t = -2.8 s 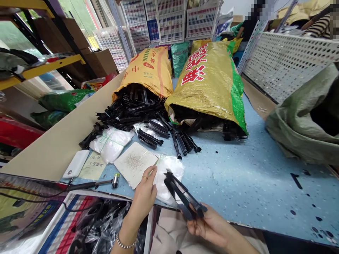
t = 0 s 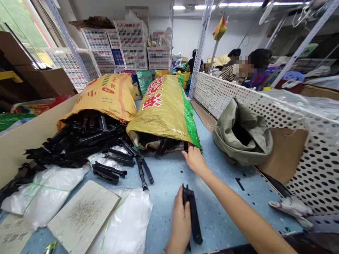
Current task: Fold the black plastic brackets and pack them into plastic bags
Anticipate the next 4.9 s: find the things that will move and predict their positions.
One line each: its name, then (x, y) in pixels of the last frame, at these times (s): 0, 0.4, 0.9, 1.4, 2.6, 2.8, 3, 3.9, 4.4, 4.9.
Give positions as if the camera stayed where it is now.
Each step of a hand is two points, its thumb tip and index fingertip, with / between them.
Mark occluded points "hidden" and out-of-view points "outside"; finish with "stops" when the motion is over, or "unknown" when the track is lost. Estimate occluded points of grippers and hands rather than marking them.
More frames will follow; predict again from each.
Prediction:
black plastic bracket: (192, 214) (184, 211) stops
black plastic bracket: (186, 147) (175, 171) (168, 205) (162, 203) (159, 211) (156, 205) (171, 223) (200, 225) stops
black plastic bracket: hidden hidden hidden hidden hidden hidden hidden (157, 211) (151, 207) (191, 227)
left hand: (186, 202)/(182, 188) (171, 178)/(170, 172) (173, 188)/(173, 188) (167, 189)/(167, 188) (162, 186)/(167, 190) (163, 190)/(157, 184) (173, 194)/(170, 186) (167, 201)/(157, 183) (154, 187)/(155, 184) (170, 205)/(165, 191)
right hand: (184, 153)/(186, 151) (182, 182)/(180, 168) (179, 178)/(178, 188) (178, 216)/(180, 228) (175, 231)/(177, 230) (172, 209)/(178, 226) (159, 183)/(162, 188) (166, 183)/(169, 189) (165, 225)/(171, 224) (171, 148)/(171, 143)

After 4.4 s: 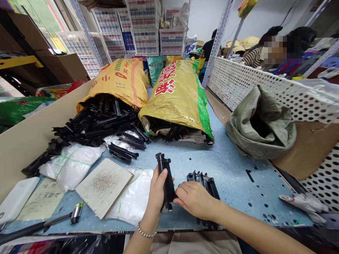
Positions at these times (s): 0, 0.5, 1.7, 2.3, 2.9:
black plastic bracket: (166, 182) (203, 203) stops
black plastic bracket: hidden (184, 133) (165, 182) (183, 194) (183, 194)
black plastic bracket: hidden hidden (192, 138) (194, 139) (187, 193)
left hand: (166, 168)/(166, 166) (178, 186)/(174, 174) unknown
right hand: (174, 201)/(179, 201) (182, 135)/(182, 131) (174, 197)/(179, 201) (191, 139)/(194, 134) (193, 171)/(193, 174)

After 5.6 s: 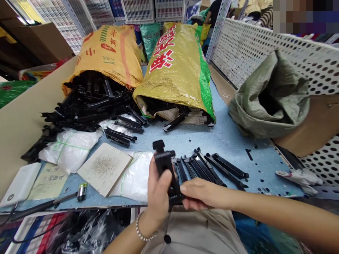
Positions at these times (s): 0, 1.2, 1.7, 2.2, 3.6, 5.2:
black plastic bracket: (168, 176) (174, 188) (171, 164) (147, 176) (153, 161) hidden
clear plastic bag: hidden hidden (144, 176) (138, 180) (143, 178) (106, 242)
right hand: (180, 191)/(186, 207) (214, 177)/(209, 158) (182, 179)/(180, 173) (154, 190)/(152, 189) (160, 180)/(160, 179) (186, 173)/(186, 165)

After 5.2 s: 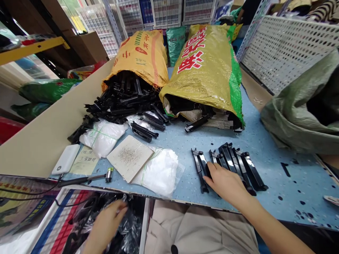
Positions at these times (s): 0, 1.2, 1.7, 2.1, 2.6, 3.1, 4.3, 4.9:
black plastic bracket: (218, 160) (218, 160) (218, 160) (222, 172) (210, 175) (176, 163) (174, 164) (182, 170)
black plastic bracket: (202, 169) (198, 185) (180, 179) hidden hidden hidden hidden hidden
clear plastic bag: hidden (167, 171) (181, 177) hidden hidden hidden hidden hidden
left hand: (126, 211)/(128, 212) (158, 178)/(166, 168) (183, 210)/(195, 188) unknown
right hand: (207, 175)/(207, 168) (195, 189)/(190, 193) (180, 192)/(179, 191) (226, 175)/(225, 168) (220, 179)/(216, 167) (178, 171)/(170, 169) (177, 171)/(173, 169) (180, 178)/(174, 179)

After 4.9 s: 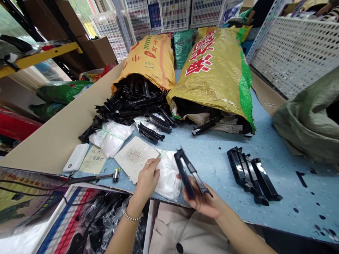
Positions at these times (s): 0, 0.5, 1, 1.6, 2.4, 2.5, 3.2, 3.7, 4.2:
black plastic bracket: (264, 181) (264, 181) (264, 181) (264, 181) (264, 181) (264, 181) (264, 181) (258, 179) (217, 174)
black plastic bracket: (242, 169) (242, 169) (241, 170) (204, 165) (177, 159) (182, 164) (158, 207) hidden hidden
black plastic bracket: (190, 174) (171, 184) hidden hidden hidden hidden hidden hidden hidden
clear plastic bag: (168, 174) (170, 181) (126, 214) hidden hidden hidden hidden hidden hidden
clear plastic bag: hidden hidden hidden (171, 174) (167, 176) (166, 175) (159, 195) hidden hidden
left hand: (155, 170)/(161, 160) (177, 211)/(188, 192) (131, 207)/(133, 204) (166, 169)/(163, 174) (154, 172)/(161, 172) (150, 173)/(160, 166) (156, 235)/(170, 218) (146, 199)/(148, 201) (167, 169)/(164, 173)
right hand: (187, 182)/(180, 183) (172, 196)/(172, 198) (243, 161)/(226, 154) (208, 170)/(204, 170) (180, 166)/(177, 169) (184, 174)/(180, 178) (183, 217)/(174, 209) (263, 185)/(263, 180) (219, 181)/(212, 174)

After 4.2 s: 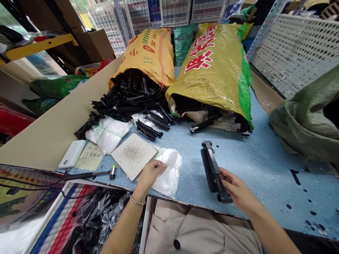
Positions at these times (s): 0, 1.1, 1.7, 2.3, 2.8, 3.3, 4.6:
black plastic bracket: (215, 171) (173, 160) (179, 184) (178, 185) (123, 231) hidden hidden
black plastic bracket: (203, 125) (203, 125) (203, 125) (203, 125) (203, 125) (202, 126) (221, 185)
clear plastic bag: (169, 171) (163, 175) (167, 170) (175, 179) (126, 230) hidden hidden
left hand: (165, 166)/(162, 171) (158, 167)/(152, 169) (151, 176)/(159, 157) (171, 211)/(186, 187) (115, 241)/(127, 229) (155, 204)/(158, 202) (219, 170)/(213, 158)
right hand: (216, 179)/(210, 172) (172, 166)/(173, 165) (180, 186)/(180, 191) (179, 185)/(178, 188) (185, 184)/(179, 179) (199, 129)/(194, 128) (244, 130)/(238, 127)

